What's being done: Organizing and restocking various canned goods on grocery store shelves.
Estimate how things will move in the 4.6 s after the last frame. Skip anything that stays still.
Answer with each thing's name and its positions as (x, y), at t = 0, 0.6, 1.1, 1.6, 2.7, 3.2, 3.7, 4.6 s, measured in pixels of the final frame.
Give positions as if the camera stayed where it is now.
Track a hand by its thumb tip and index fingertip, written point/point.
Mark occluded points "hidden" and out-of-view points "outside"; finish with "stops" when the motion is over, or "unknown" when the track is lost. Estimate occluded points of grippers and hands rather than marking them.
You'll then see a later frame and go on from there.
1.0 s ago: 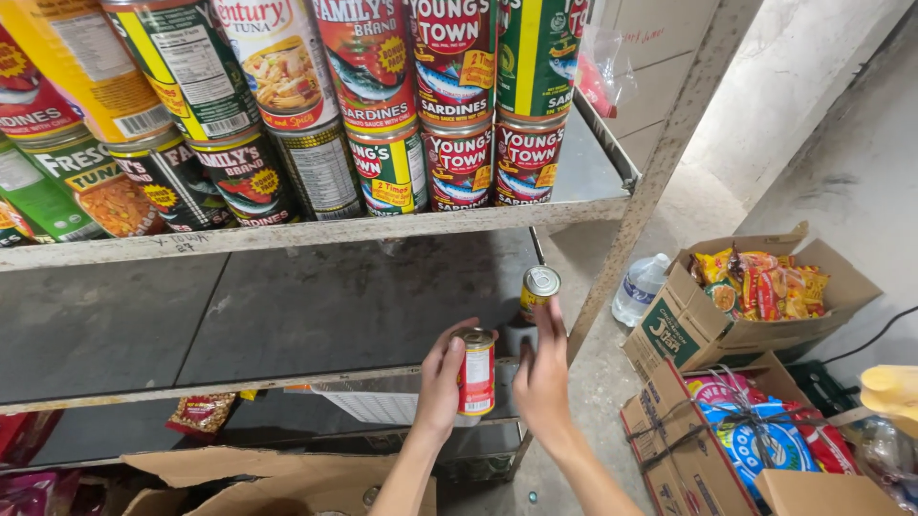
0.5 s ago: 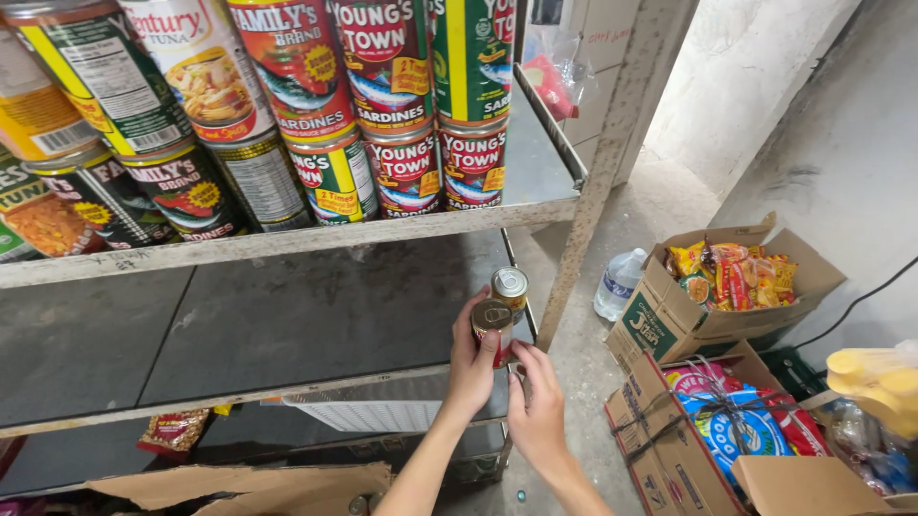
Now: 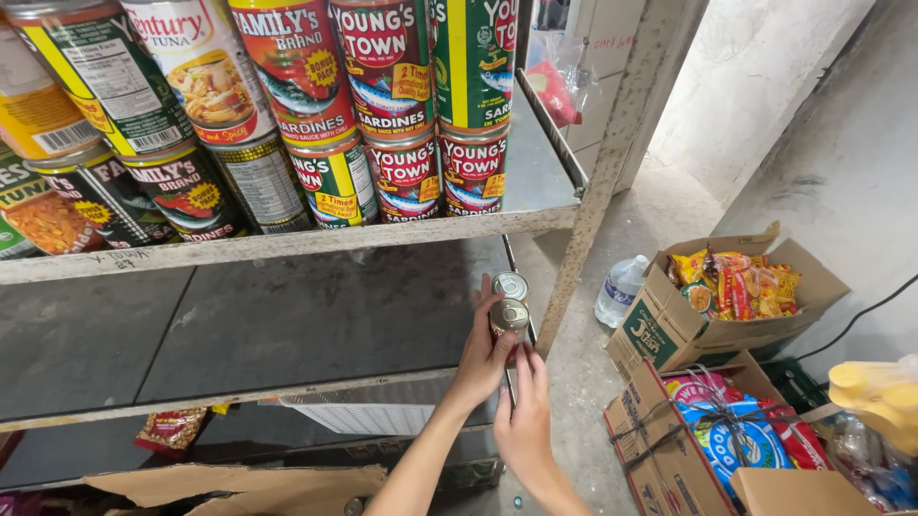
red Family's Brand sardine can: (508, 327) (505, 323) (507, 319) (492, 315) (497, 323) (503, 328) (514, 329) hidden
left hand: (516, 329)/(501, 293) (520, 338)/(500, 289) (522, 332)/(499, 292) (513, 327)/(486, 286) (504, 354)/(473, 301) (503, 361)/(490, 316) (495, 364)/(473, 329) outside
right hand: (506, 388)/(520, 348) (496, 396)/(514, 346) (494, 395)/(515, 343) (489, 395)/(494, 344) (485, 390)/(505, 348) (484, 399)/(506, 354) (495, 434)/(505, 389) outside

